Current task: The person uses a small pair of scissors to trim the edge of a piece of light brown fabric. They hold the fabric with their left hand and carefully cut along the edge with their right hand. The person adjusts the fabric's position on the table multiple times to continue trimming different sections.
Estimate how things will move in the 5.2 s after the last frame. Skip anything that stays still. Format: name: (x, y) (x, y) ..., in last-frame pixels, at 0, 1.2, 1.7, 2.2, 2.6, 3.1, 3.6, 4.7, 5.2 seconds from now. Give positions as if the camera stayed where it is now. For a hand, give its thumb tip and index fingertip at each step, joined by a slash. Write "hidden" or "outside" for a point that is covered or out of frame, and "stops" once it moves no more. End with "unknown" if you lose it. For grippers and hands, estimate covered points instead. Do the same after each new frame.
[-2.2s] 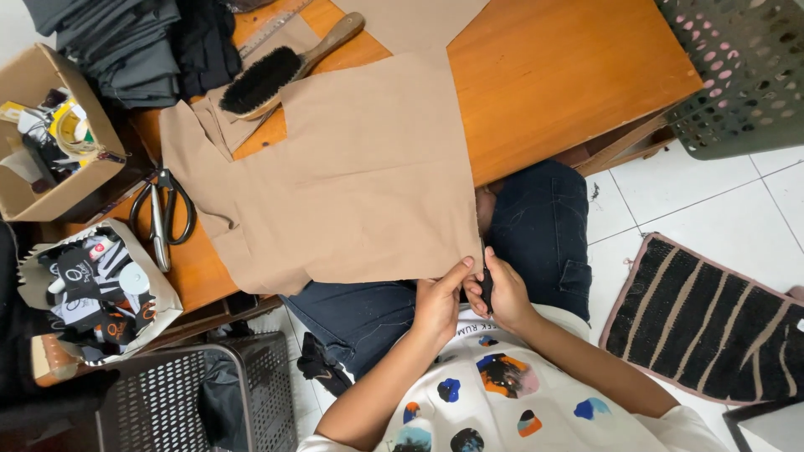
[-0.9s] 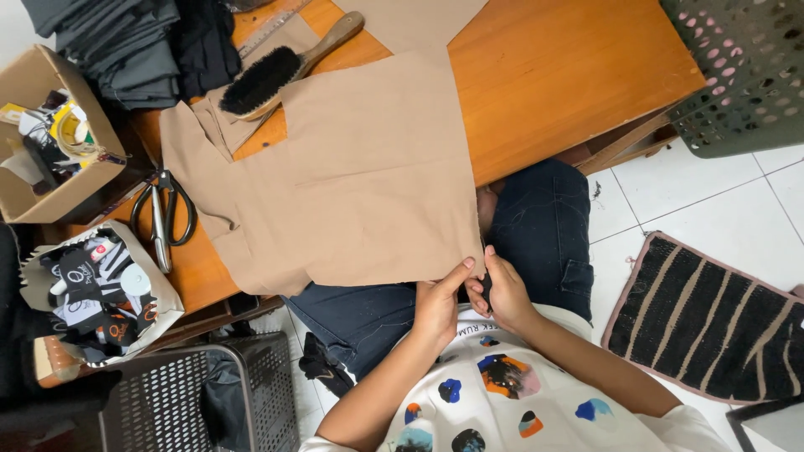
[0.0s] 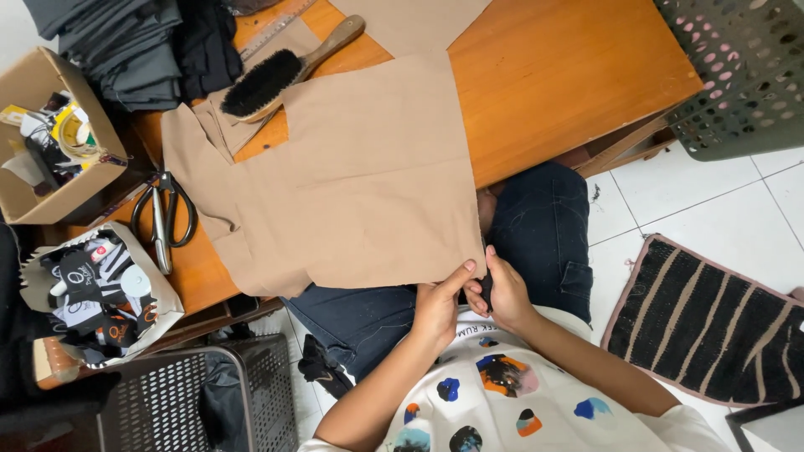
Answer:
right hand: (491, 250)/(474, 278) (491, 249)/(473, 278) (490, 248)/(472, 277) (494, 244)/(475, 273) (492, 240)/(475, 276) (491, 239)/(472, 272) (491, 237)/(469, 270) (492, 236)/(463, 262) (493, 234)/(462, 261)

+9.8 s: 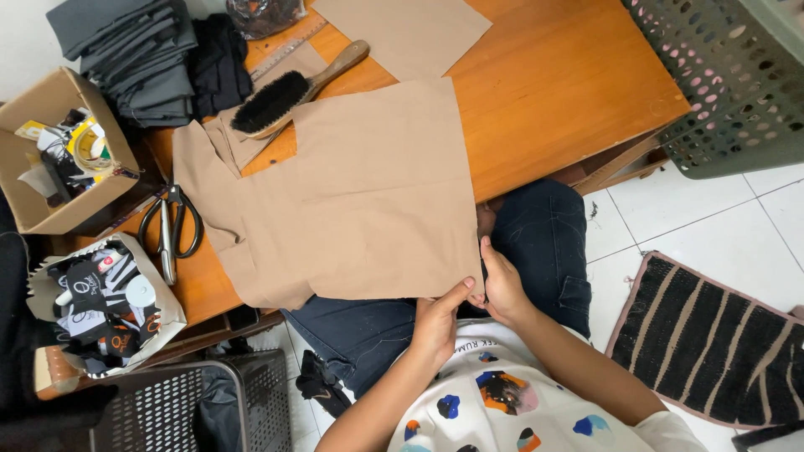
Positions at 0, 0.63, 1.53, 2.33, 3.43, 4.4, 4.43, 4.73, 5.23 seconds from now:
small black scissors: (484, 267) (483, 267) (484, 265) (480, 274) (486, 281) stops
left hand: (477, 280)/(474, 282) (475, 278)/(472, 279) (475, 282)/(473, 283) (463, 266)/(457, 257) (483, 252)/(477, 270) (482, 254)/(479, 279) stops
right hand: (489, 237)/(467, 269) (489, 234)/(467, 266) (489, 238)/(472, 271) (462, 281)/(461, 282) (495, 254)/(471, 282) stops

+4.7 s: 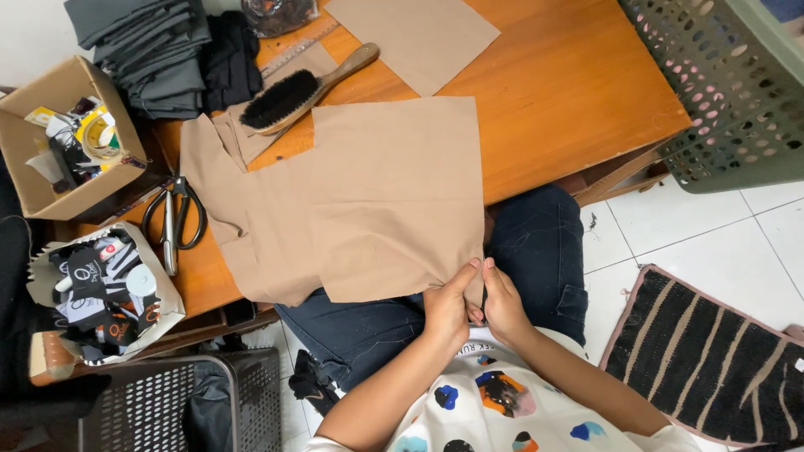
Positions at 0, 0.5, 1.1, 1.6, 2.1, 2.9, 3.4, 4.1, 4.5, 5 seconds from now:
small black scissors: (484, 291) (486, 289) (487, 288) (485, 288) (486, 286) (490, 279) (487, 284) (490, 270) (488, 278) (485, 280)
left hand: (482, 260)/(479, 284) (484, 260)/(479, 286) (484, 261)/(480, 284) (484, 261)/(480, 282) (482, 264)/(479, 283) (483, 263)/(476, 273) (480, 259)/(467, 261) (475, 254)/(455, 246) (481, 261)/(466, 256) (479, 258)/(468, 258)
right hand: (493, 261)/(469, 283) (495, 262)/(471, 283) (495, 260)/(472, 286) (495, 256)/(470, 283) (498, 259)/(473, 284) (503, 260)/(474, 286) (498, 257)/(473, 283) (502, 250)/(473, 265) (496, 254)/(478, 281) (495, 255)/(474, 280)

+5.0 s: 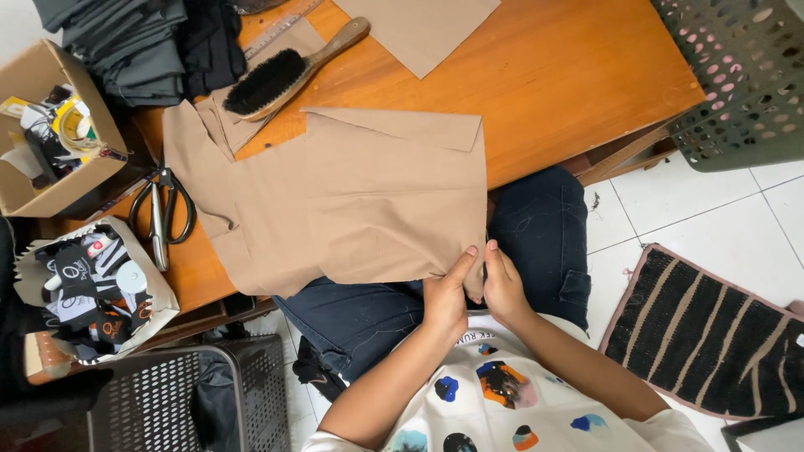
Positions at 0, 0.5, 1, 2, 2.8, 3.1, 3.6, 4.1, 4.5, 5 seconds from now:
right hand: (496, 242)/(473, 269) (496, 244)/(476, 265) (499, 248)/(479, 272) (503, 242)/(478, 268) (500, 236)/(473, 262) (499, 236)/(472, 261) (498, 235)/(470, 257) (500, 233)/(469, 253) (499, 230)/(468, 248) (499, 230)/(466, 247)

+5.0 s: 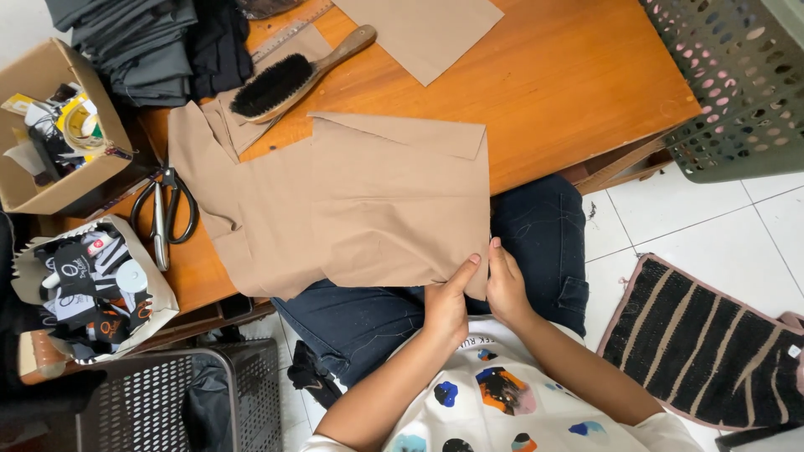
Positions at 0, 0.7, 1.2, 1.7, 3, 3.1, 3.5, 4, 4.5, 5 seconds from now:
small black scissors: (489, 265) (488, 264) (488, 264) (490, 260) (488, 259) (490, 256) stops
right hand: (501, 235)/(468, 250) (500, 234)/(465, 247) (501, 236)/(467, 245) (504, 233)/(473, 246) (503, 231)/(471, 237) (505, 230)/(471, 237) (505, 225)/(470, 234) stops

